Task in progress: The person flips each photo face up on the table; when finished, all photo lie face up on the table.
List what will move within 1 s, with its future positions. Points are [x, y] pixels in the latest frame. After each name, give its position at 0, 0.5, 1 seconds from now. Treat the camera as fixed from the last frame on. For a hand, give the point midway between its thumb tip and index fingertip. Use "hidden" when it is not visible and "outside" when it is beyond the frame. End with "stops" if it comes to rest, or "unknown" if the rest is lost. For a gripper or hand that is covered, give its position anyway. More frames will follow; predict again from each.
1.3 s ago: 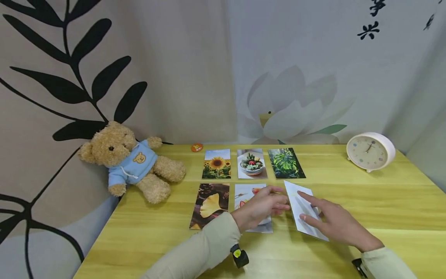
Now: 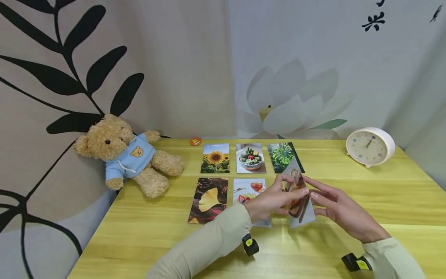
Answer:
left hand: [294, 187] [286, 187] [281, 186]
right hand: [302, 185] [307, 182] [311, 191]

